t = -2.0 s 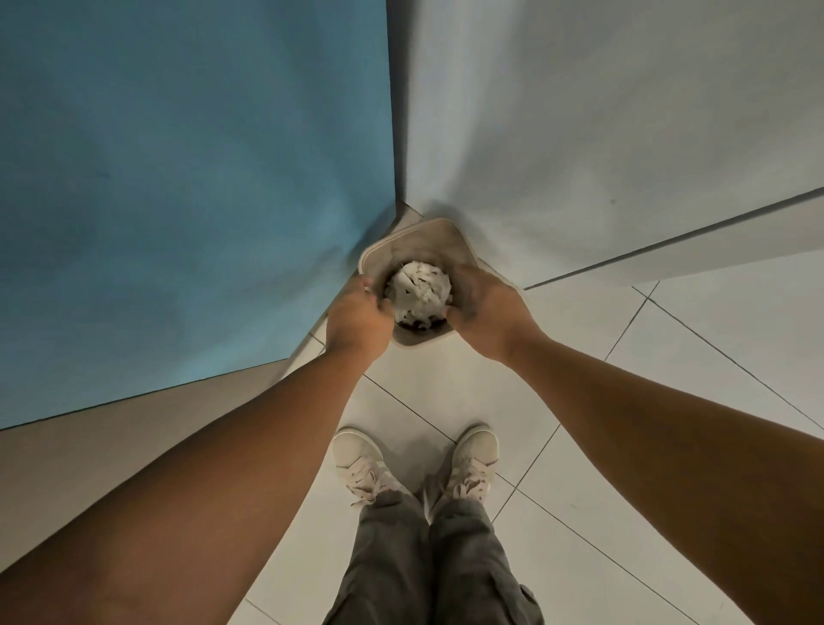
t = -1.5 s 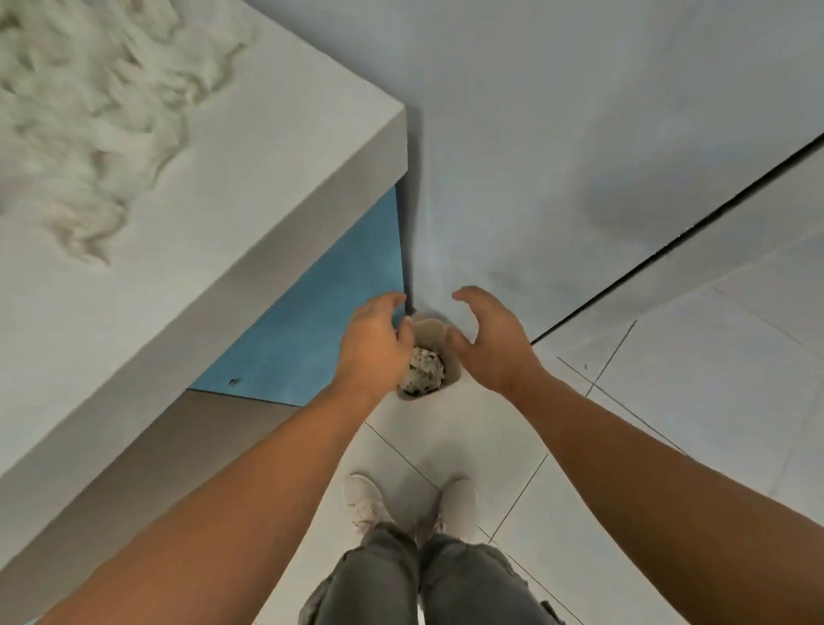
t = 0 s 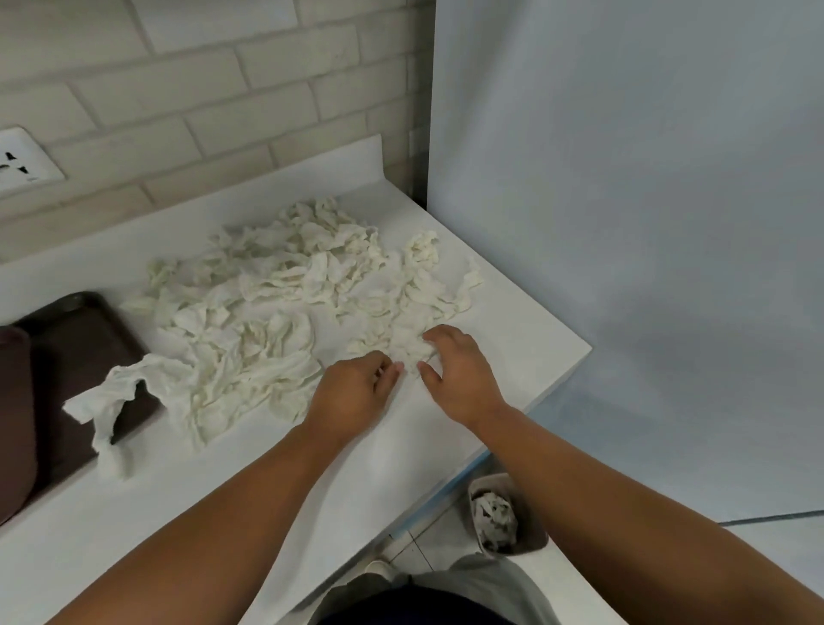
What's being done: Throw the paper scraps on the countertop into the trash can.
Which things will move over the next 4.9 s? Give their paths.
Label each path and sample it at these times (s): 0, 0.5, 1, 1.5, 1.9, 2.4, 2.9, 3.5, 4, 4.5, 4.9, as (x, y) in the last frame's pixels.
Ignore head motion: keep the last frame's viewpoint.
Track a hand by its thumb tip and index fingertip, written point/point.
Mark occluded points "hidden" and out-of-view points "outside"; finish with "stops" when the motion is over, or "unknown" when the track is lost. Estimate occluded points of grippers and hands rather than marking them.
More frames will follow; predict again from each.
crumpled white paper scrap: (381, 370) (330, 344) (352, 332) (463, 358) (595, 446) (553, 484) (518, 510) hidden hidden hidden hidden
crumpled white paper scrap: (418, 341) (409, 309) (445, 302) (573, 348) (708, 473) (626, 494) (575, 521) (542, 522) (510, 510) hidden hidden
left hand: (398, 362)/(387, 377) (351, 321)/(341, 351) (374, 309)/(361, 343) (490, 333)/(459, 375) (619, 424)/(590, 463) (556, 488)/(561, 488) (516, 517)/(520, 508) (502, 516)/(496, 501) (487, 508)/(483, 492) (514, 507)/(510, 491) (590, 483)/(583, 456)
right hand: (421, 364)/(425, 335) (424, 307)/(415, 306) (471, 272)/(457, 286) (565, 340)/(578, 348) (711, 414)/(711, 456) (618, 476)/(614, 482) (568, 515)/(565, 520) (542, 527)/(541, 510) (508, 516)/(515, 497) (551, 526)/(554, 500) (617, 501)/(622, 469)

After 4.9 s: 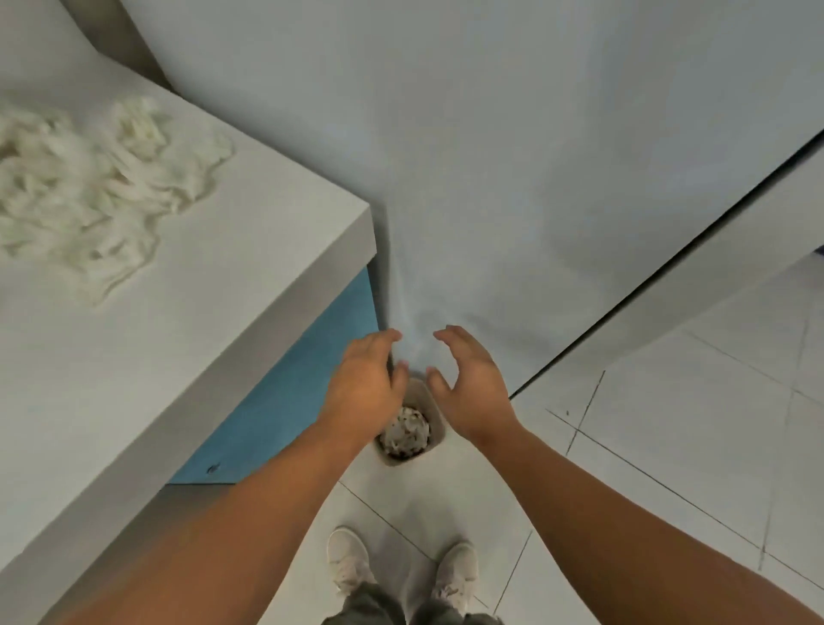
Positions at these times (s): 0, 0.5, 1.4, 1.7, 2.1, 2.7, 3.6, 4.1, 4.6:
crumpled white paper scrap: (139, 125) (139, 125) (139, 125) (142, 102) (145, 133) outside (173, 91) (345, 306) (379, 403)
twisted white paper scrap: (209, 157) (209, 157) (209, 157) (206, 175) (189, 170) (198, 150) (319, 141) (461, 354) (451, 399)
left hand: (401, 359)/(395, 333) (250, 284)/(225, 245) (95, 112)/(97, 93) (126, 101)/(131, 81) (136, 133)/(142, 119) (33, 42)/outside (220, 103)/(187, 97) (377, 264)/(348, 334) (389, 402)/(392, 407)
right hand: (433, 369)/(437, 334) (355, 294)/(354, 248) (193, 161)/(202, 128) (192, 170)/(200, 157) (186, 130)/(212, 161) (164, 142)/(196, 163) (326, 168)/(348, 164) (433, 323)/(457, 343) (429, 394)/(448, 407)

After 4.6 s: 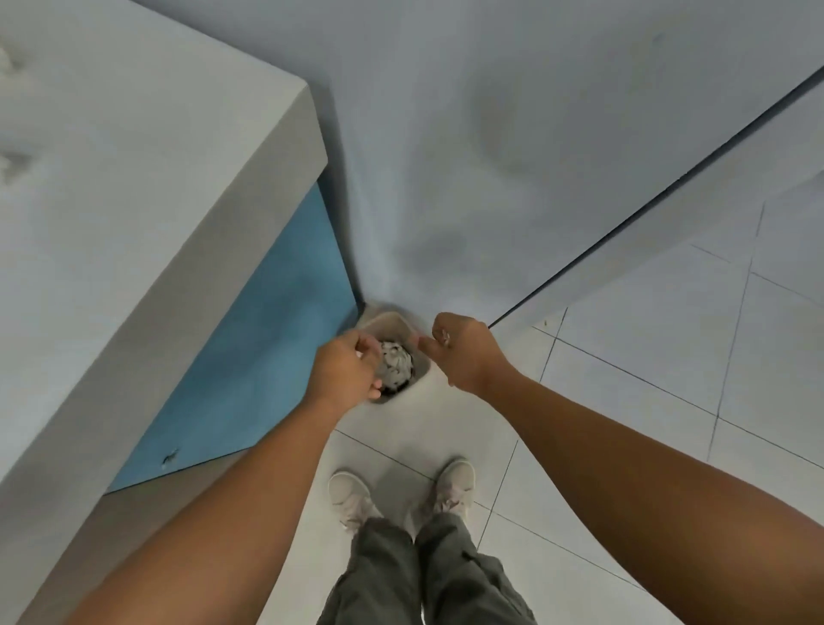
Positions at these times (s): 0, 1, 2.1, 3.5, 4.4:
crumpled white paper scrap: (360, 353) (386, 370) hidden hidden hidden
twisted white paper scrap: (444, 338) (414, 379) hidden hidden hidden
left hand: (372, 351)/(377, 356) (379, 376)/(378, 358) (352, 374)/(346, 361) outside outside
right hand: (418, 336)/(443, 348) (411, 381)/(406, 374) (391, 376)/(394, 349) outside outside

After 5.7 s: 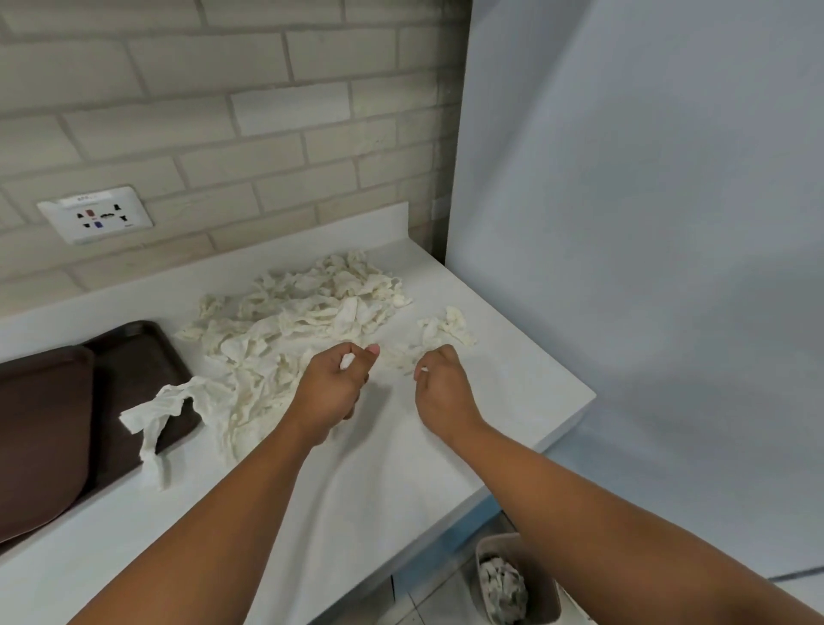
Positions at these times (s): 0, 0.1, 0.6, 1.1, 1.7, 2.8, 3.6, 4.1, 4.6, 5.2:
crumpled white paper scrap: (348, 362) (375, 366) (495, 456) (607, 540) hidden hidden hidden hidden hidden hidden
crumpled white paper scrap: (421, 369) (449, 366) (567, 451) (726, 565) hidden (543, 590) hidden hidden hidden hidden
left hand: (376, 342)/(367, 372) (404, 345)/(393, 378) (596, 438)/(570, 490) (627, 539)/(627, 549) (559, 555)/(551, 584) (509, 568)/(505, 558) (513, 568)/(511, 554) (588, 508)/(575, 480) (541, 439)/(525, 406) (416, 364)/(406, 345)
right hand: (430, 374)/(419, 377) (456, 370)/(440, 375) (665, 444)/(652, 482) (705, 530)/(745, 597) (600, 584)/(608, 609) (545, 596)/(541, 580) (534, 580)/(543, 560) (617, 519)/(615, 489) (591, 457)/(584, 419) (474, 374)/(473, 352)

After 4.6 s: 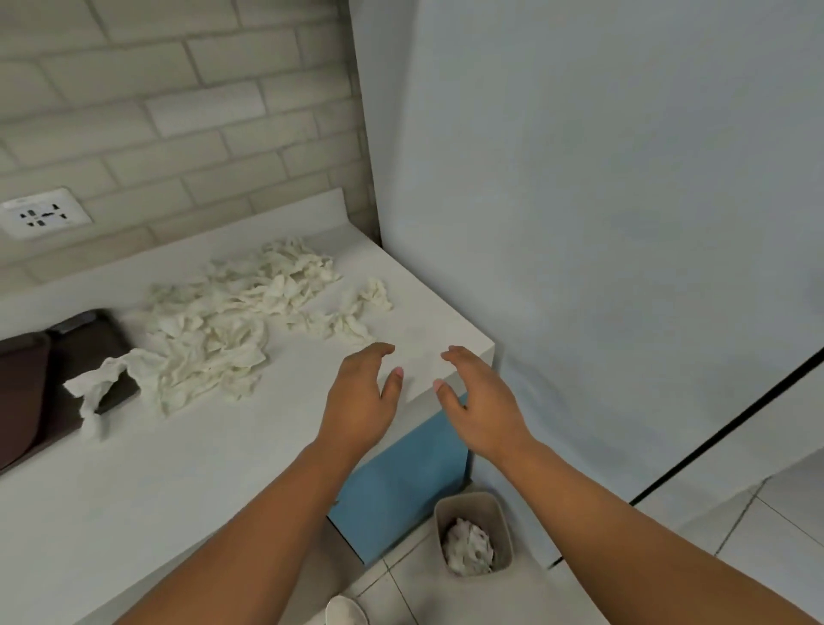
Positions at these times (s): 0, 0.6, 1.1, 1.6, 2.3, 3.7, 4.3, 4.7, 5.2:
crumpled white paper scrap: (322, 323) (322, 323) (310, 299) (267, 266) (271, 260) (469, 492) (461, 544) (480, 531) (471, 517)
crumpled white paper scrap: (353, 314) (353, 314) (359, 326) (361, 299) (386, 302) hidden (501, 581) (496, 569) (484, 527)
white paper strip: (357, 331) (357, 331) (357, 331) (297, 320) (343, 333) stops
left hand: (397, 369)/(390, 345) (325, 326)/(318, 311) (312, 292)/(315, 298) (277, 255)/(273, 278) (293, 255)/(276, 273) (463, 506)/(474, 497) (452, 527)/(453, 526) (473, 533)/(474, 516) (455, 525)/(459, 520)
right hand: (439, 380)/(442, 352) (368, 328)/(372, 311) (361, 327)/(362, 332) (343, 292)/(354, 307) (362, 287)/(387, 311) (511, 516)/(513, 550) (508, 588)/(496, 580) (501, 563)/(492, 559) (481, 529)/(478, 516)

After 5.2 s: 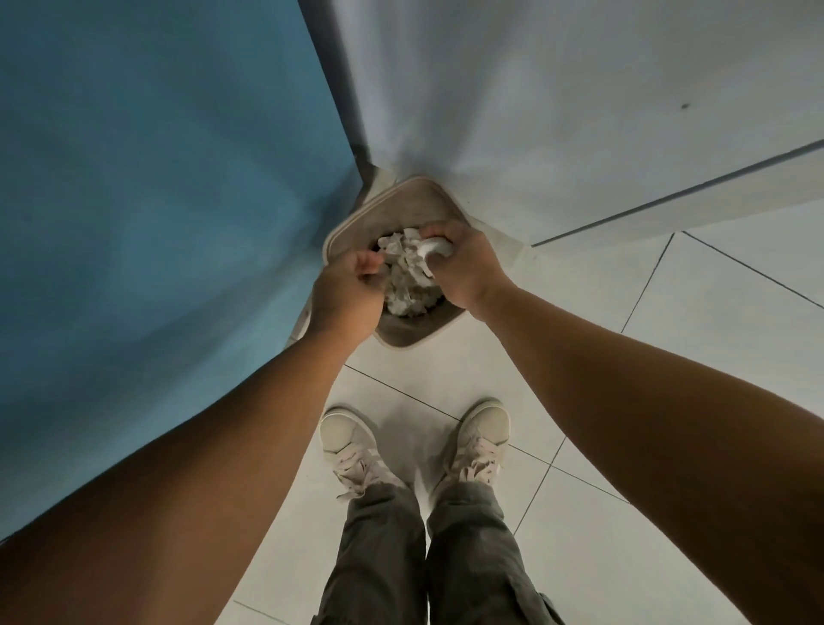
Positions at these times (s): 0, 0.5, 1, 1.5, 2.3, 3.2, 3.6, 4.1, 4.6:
left hand: (376, 276)/(380, 262) (366, 257)/(373, 251) unknown
right hand: (430, 257)/(415, 236) (442, 276)/(432, 246) unknown

